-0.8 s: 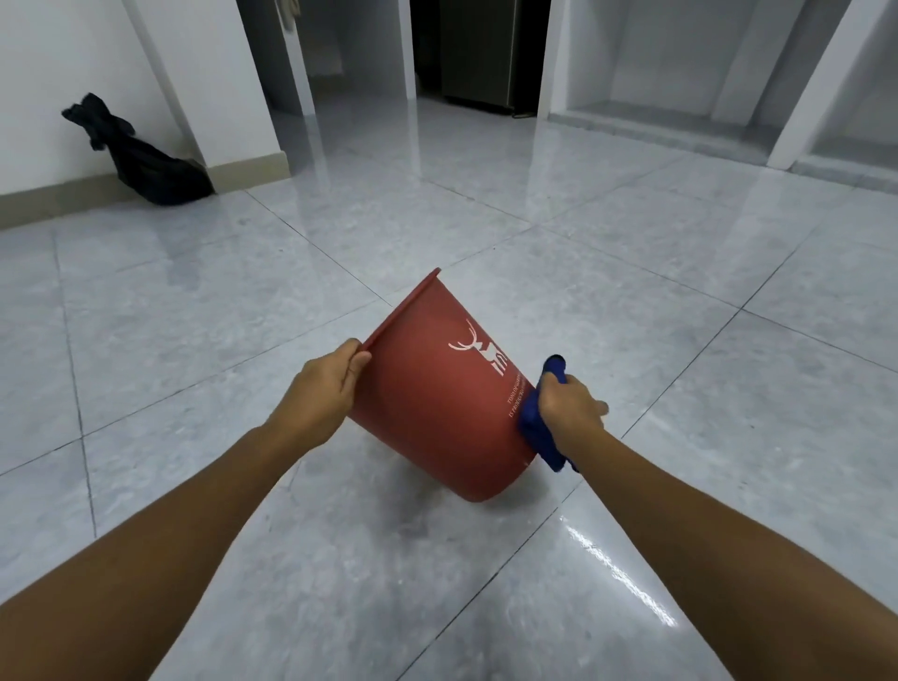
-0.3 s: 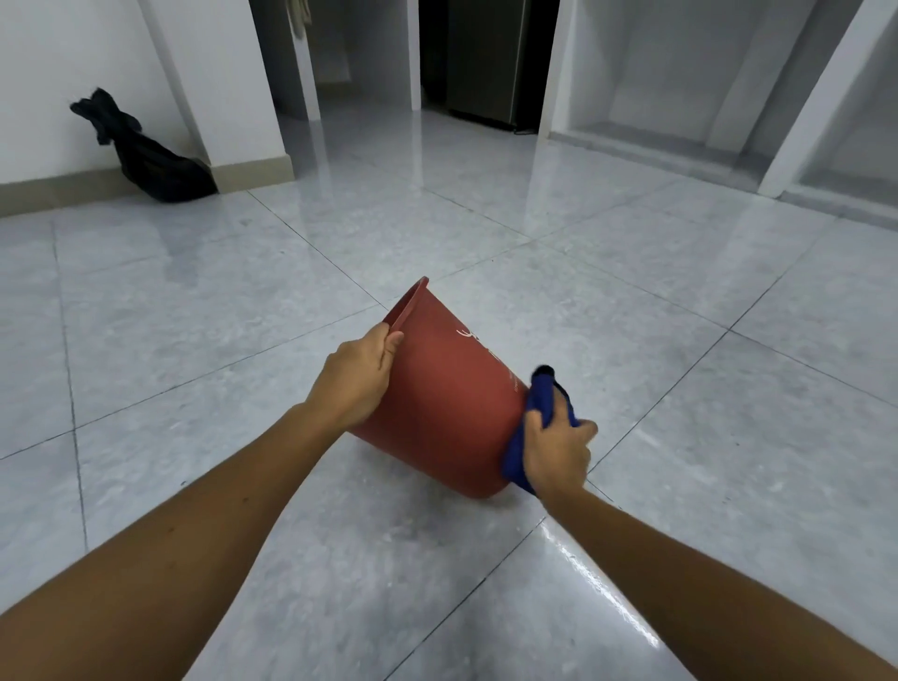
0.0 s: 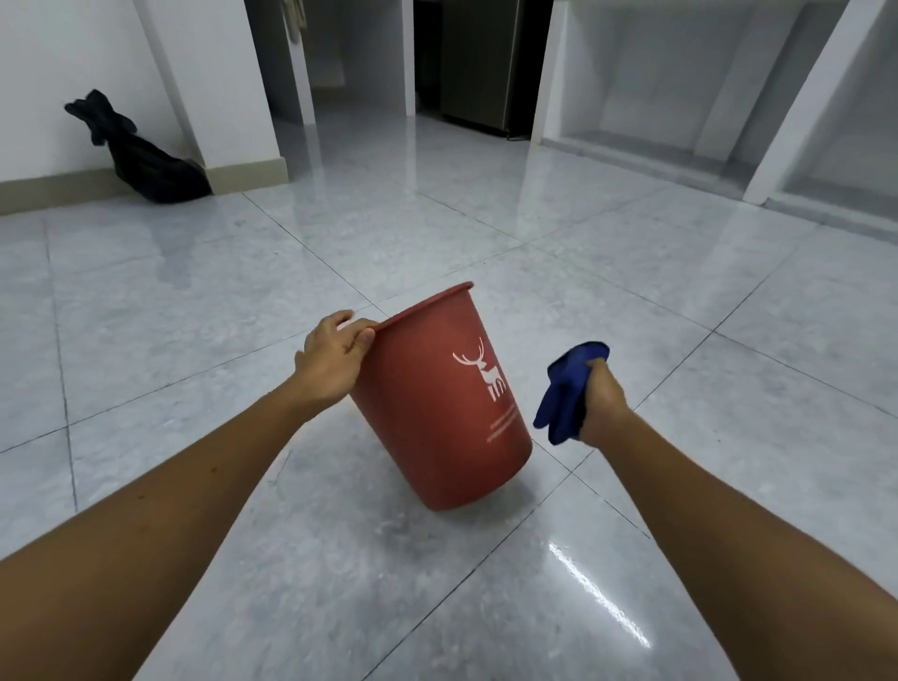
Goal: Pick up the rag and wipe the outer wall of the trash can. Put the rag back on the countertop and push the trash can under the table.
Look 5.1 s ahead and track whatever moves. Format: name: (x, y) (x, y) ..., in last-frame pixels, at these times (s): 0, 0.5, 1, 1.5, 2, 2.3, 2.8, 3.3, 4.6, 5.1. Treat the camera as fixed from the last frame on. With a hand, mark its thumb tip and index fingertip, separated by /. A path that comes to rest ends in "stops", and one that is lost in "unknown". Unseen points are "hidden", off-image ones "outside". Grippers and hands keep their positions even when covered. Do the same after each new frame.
red trash can with deer logo: (445, 397) (444, 435) (467, 464) (464, 448) (464, 448) (464, 448) (464, 448) (464, 448) (449, 528) (514, 670)
blue rag with black edge: (567, 390) (535, 414) (586, 450) outside hidden hidden hidden hidden hidden hidden
left hand: (367, 322)/(377, 325) (355, 369)/(349, 362) (360, 439)/(384, 401) outside unknown
right hand: (581, 371)/(568, 381) (530, 383)/(515, 405) (555, 424)/(559, 433) outside unknown

